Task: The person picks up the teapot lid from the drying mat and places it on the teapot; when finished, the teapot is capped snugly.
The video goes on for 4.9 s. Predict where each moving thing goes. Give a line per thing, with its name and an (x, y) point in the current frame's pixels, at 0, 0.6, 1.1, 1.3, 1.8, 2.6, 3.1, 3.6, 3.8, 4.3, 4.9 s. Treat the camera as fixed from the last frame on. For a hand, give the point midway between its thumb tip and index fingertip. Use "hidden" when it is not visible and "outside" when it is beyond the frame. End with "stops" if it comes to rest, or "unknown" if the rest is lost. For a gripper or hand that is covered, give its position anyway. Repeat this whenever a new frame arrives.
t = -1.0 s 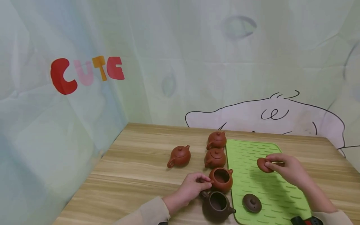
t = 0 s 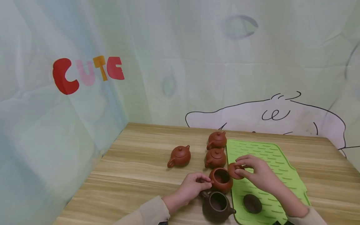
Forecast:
red clay teapot lid: (236, 171) (226, 174) (222, 175) stops
left hand: (205, 182) (205, 182) (205, 182) (204, 182) (205, 182) (204, 182) (204, 182) (201, 178) (199, 176) (200, 182) (200, 189)
right hand: (227, 167) (218, 169) (214, 171) (213, 171) (212, 172) (212, 173) (212, 172) (217, 169) (222, 170) (234, 179) (240, 191)

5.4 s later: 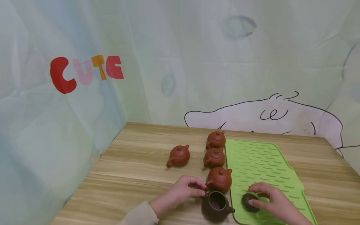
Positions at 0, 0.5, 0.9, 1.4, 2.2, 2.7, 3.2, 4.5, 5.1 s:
dark brown teapot lid: (251, 202) (250, 202) (251, 203) (251, 202) (249, 197) (241, 192) (227, 193) (217, 199) (217, 199)
right hand: (239, 194) (240, 197) (241, 199) (241, 200) (238, 195) (231, 190) (218, 191) (207, 198) (207, 197)

